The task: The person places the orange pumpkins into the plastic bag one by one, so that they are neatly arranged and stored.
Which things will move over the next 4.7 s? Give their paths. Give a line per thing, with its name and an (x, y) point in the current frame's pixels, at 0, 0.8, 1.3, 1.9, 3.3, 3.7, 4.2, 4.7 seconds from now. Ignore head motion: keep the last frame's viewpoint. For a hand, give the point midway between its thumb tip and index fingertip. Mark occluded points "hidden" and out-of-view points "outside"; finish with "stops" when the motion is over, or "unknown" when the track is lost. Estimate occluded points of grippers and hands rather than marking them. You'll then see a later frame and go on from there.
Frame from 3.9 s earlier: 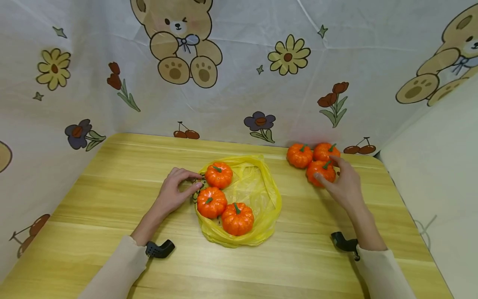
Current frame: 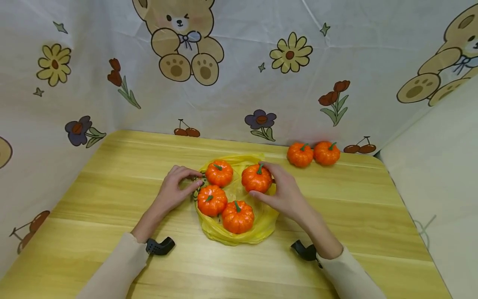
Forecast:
small orange pumpkin: (256, 179) (243, 187) stops
small orange pumpkin: (300, 154) (300, 154) (300, 154) (300, 154) (300, 154) (300, 154) (299, 155) (292, 159)
right hand: (258, 179) (243, 185) (244, 182) (245, 181) (308, 146) (309, 150) (304, 155) (300, 159)

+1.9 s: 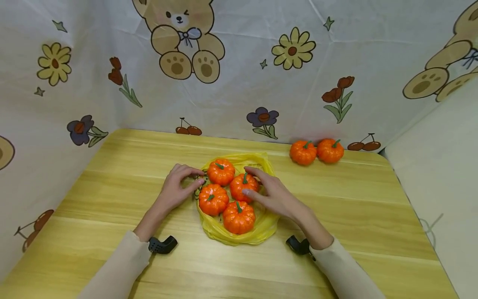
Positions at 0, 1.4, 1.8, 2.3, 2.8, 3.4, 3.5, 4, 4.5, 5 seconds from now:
small orange pumpkin: (303, 152) (303, 152) (303, 152) (302, 153) (294, 157) (286, 158) (286, 158) (286, 160) (286, 158) (271, 155)
right hand: (247, 179) (311, 144) (312, 148) (307, 153) (303, 157) (295, 155) (294, 155) (288, 159) (289, 157) (273, 153)

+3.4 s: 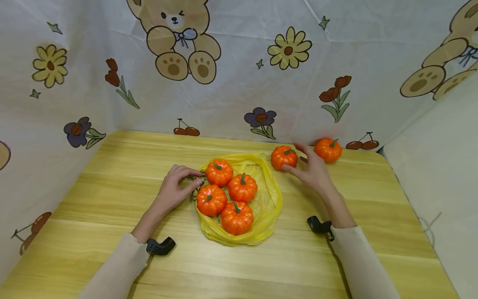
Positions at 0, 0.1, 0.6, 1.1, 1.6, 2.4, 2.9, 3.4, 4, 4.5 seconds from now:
small orange pumpkin: (284, 158) (284, 158) (283, 160) (284, 158) (268, 155) (254, 163) stops
right hand: (293, 155) (291, 155) (286, 159) (287, 157) (270, 153) (255, 161) (257, 163) (255, 165) (264, 157) (296, 139)

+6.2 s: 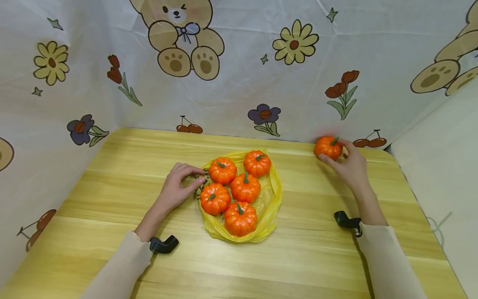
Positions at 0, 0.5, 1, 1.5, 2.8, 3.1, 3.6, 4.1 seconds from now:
small orange pumpkin: (328, 149) (319, 156) (315, 157) (298, 159) (272, 193) (273, 193) (273, 193) (275, 184)
right hand: (334, 148) (323, 153) (318, 154) (303, 159) (277, 193) (276, 197) (275, 196) (280, 183)

